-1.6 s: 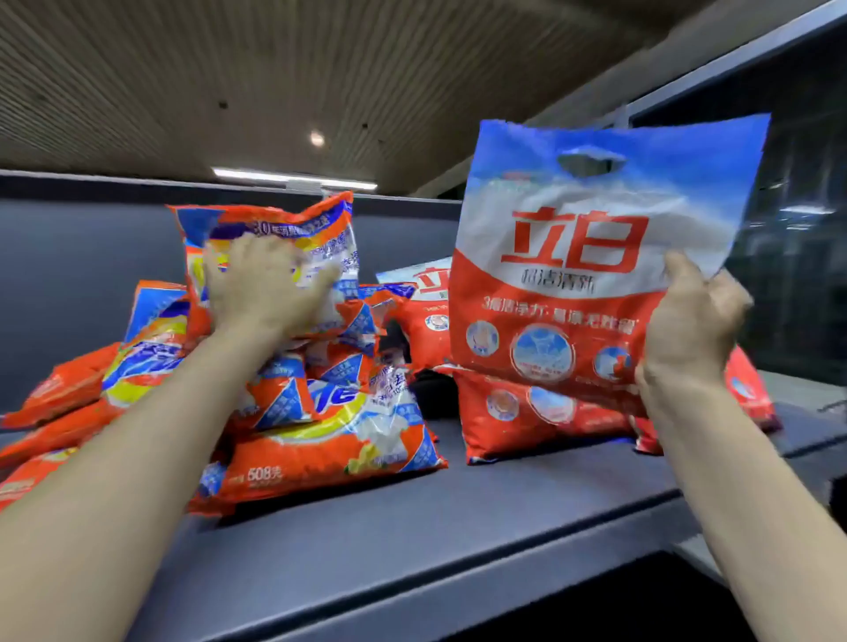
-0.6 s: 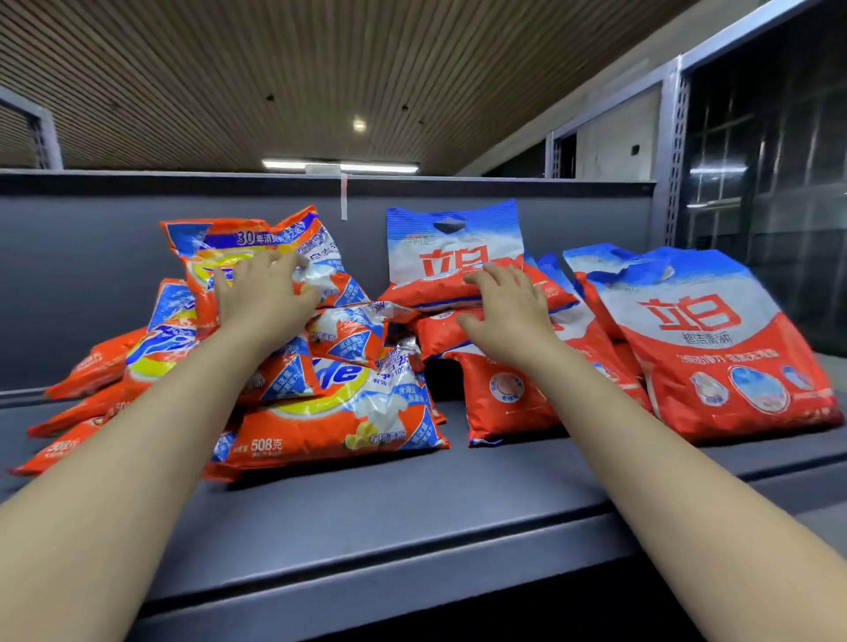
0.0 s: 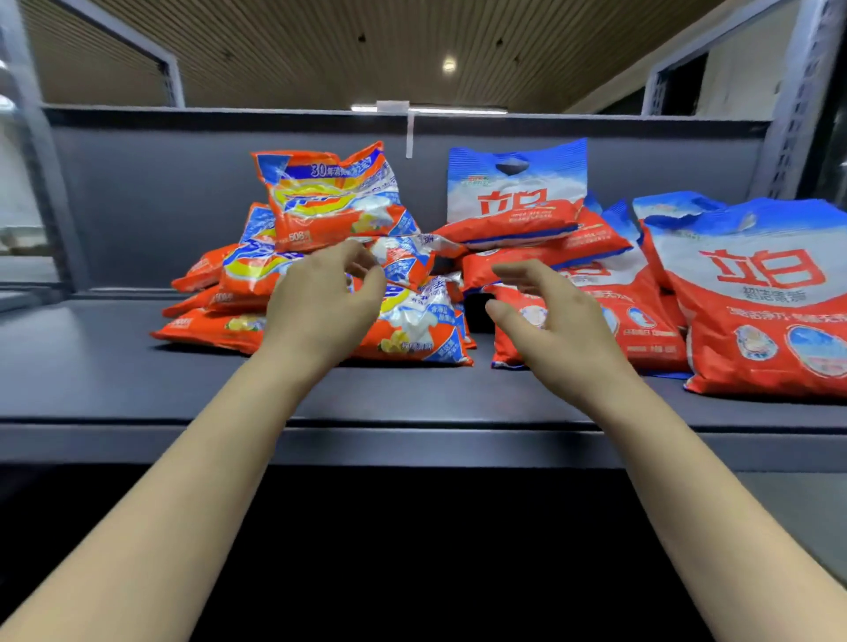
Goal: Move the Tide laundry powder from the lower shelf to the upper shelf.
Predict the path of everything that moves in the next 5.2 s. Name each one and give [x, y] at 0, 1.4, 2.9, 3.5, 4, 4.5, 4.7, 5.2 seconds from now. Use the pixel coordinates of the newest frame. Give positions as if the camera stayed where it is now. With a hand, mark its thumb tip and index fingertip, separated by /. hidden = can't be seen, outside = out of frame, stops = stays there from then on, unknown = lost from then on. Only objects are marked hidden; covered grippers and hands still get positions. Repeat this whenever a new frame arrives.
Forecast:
left hand: [377, 263]/[380, 267] outside outside outside outside outside outside outside
right hand: [491, 302]/[487, 270] outside outside outside outside outside outside outside

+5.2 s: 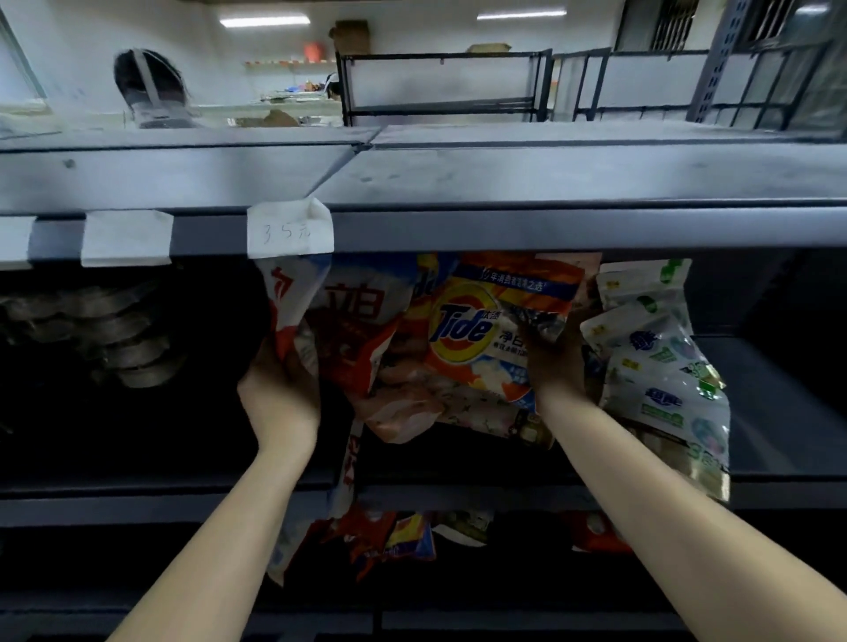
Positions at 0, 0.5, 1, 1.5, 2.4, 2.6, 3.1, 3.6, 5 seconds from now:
red, white and blue Liby powder bag: [291, 311] [436, 403] outside outside outside outside outside outside outside
orange Tide powder bag: [496, 327] [717, 463] outside hidden hidden hidden outside outside outside
left hand: [281, 339]/[277, 332] [404, 416]/[415, 440] outside unknown
right hand: [521, 314]/[536, 313] [796, 466]/[769, 511] unknown

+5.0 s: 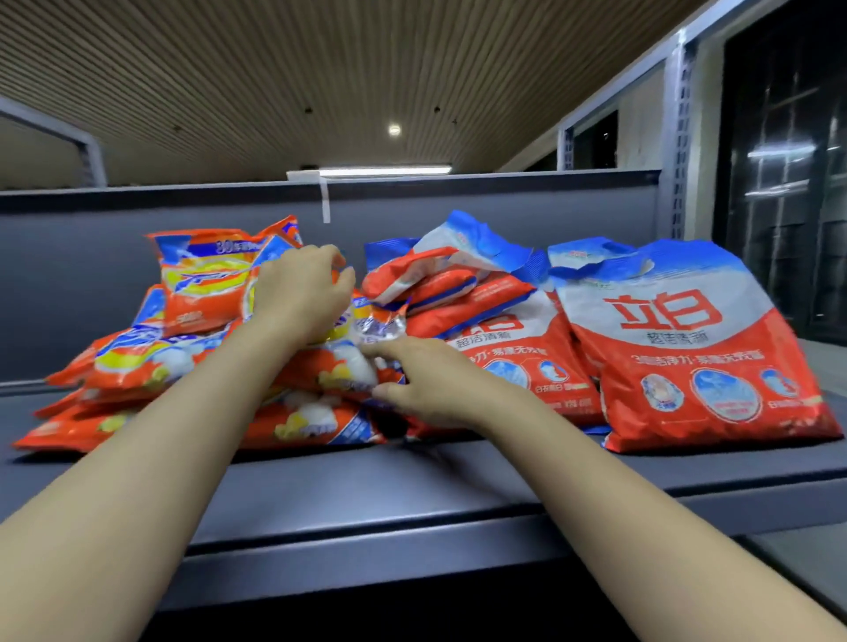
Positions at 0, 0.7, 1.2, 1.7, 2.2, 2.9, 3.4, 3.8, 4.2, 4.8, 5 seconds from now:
left hand: [347, 264]/[337, 261] [193, 358]/[199, 351] outside unknown
right hand: [371, 386]/[355, 343] [341, 395]/[343, 349] outside outside outside outside outside outside outside outside outside

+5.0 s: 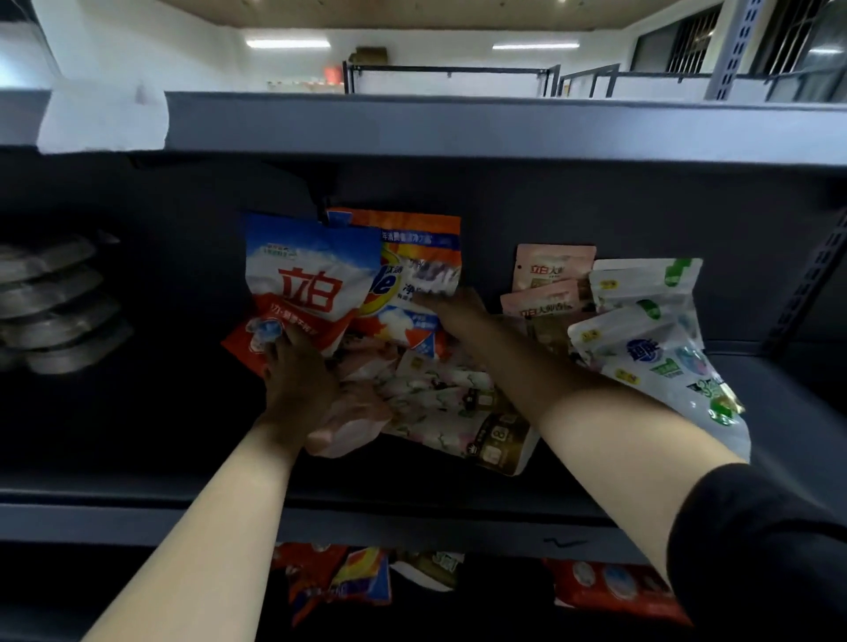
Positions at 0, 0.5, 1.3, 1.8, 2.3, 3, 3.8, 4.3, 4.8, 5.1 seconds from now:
red, white and blue Liby powder bag: [304, 294] [279, 290] [350, 357] outside hidden hidden outside outside outside outside
orange Tide powder bag: [401, 278] [475, 291] [703, 425] hidden hidden hidden hidden outside outside outside
left hand: [343, 359]/[281, 317] [292, 345]/[270, 316] [260, 427]/[268, 404] unknown
right hand: [411, 293]/[427, 298] [524, 271]/[519, 288] [826, 426]/[830, 513] unknown

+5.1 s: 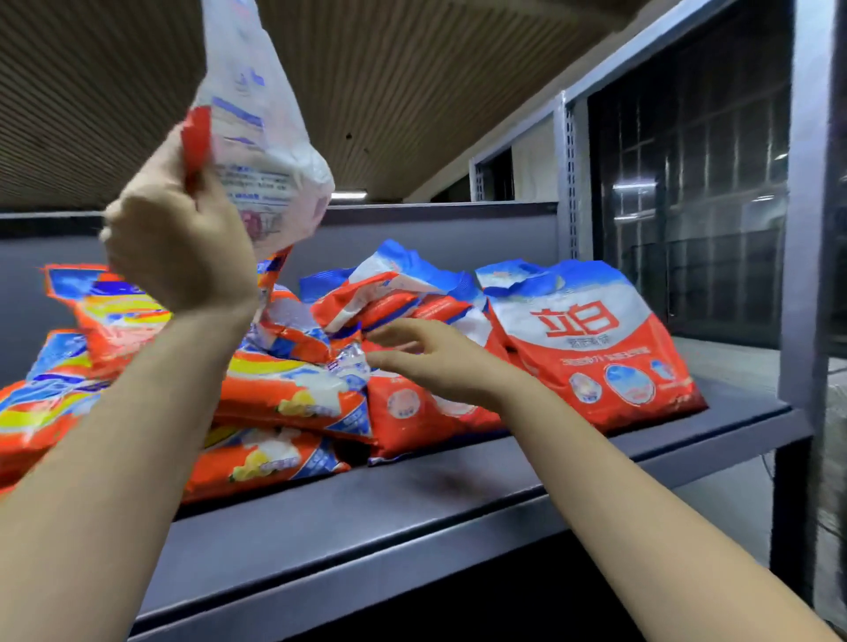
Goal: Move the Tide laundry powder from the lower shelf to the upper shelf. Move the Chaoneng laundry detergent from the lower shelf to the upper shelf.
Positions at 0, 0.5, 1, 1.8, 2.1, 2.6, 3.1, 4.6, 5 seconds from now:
red, white and blue Liby powder bag: [258, 146] [457, 281] [442, 275] stops
left hand: [155, 96]/[141, 100] [463, 289]/[448, 292] [396, 289]/[381, 286] outside unknown
right hand: [364, 357]/[366, 338] [468, 336]/[459, 331] [464, 354]/[456, 350] [271, 641]/[263, 553] unknown

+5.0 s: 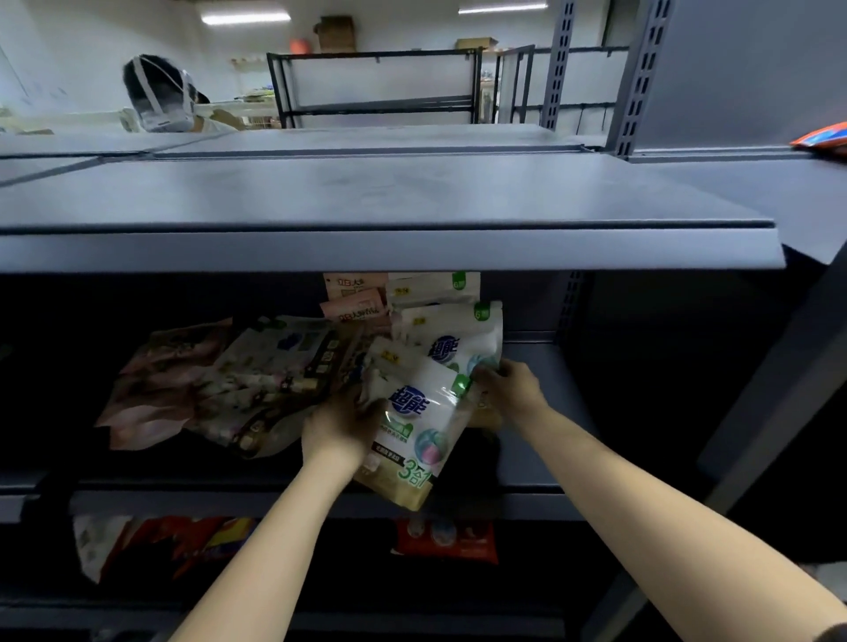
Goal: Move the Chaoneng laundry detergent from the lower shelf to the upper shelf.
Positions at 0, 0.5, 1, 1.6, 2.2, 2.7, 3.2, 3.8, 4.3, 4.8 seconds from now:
white Chaoneng detergent pouch: [410, 424] [467, 407] [706, 425] outside [710, 137] [703, 190] [745, 181] [737, 166] stops
white Chaoneng detergent pouch: [453, 351] [579, 359] outside outside outside [772, 147] [838, 143] stops
left hand: [382, 390]/[362, 372] [435, 388]/[421, 422] [839, 473]/[745, 527] outside [802, 108]/[754, 103] [803, 152]/[754, 151] outside/[838, 147] outside outside/[776, 410] [457, 447]/[428, 420]
right hand: [478, 370]/[478, 378] [628, 378]/[619, 387] outside outside outside outside outside outside outside [608, 484]/[599, 440]

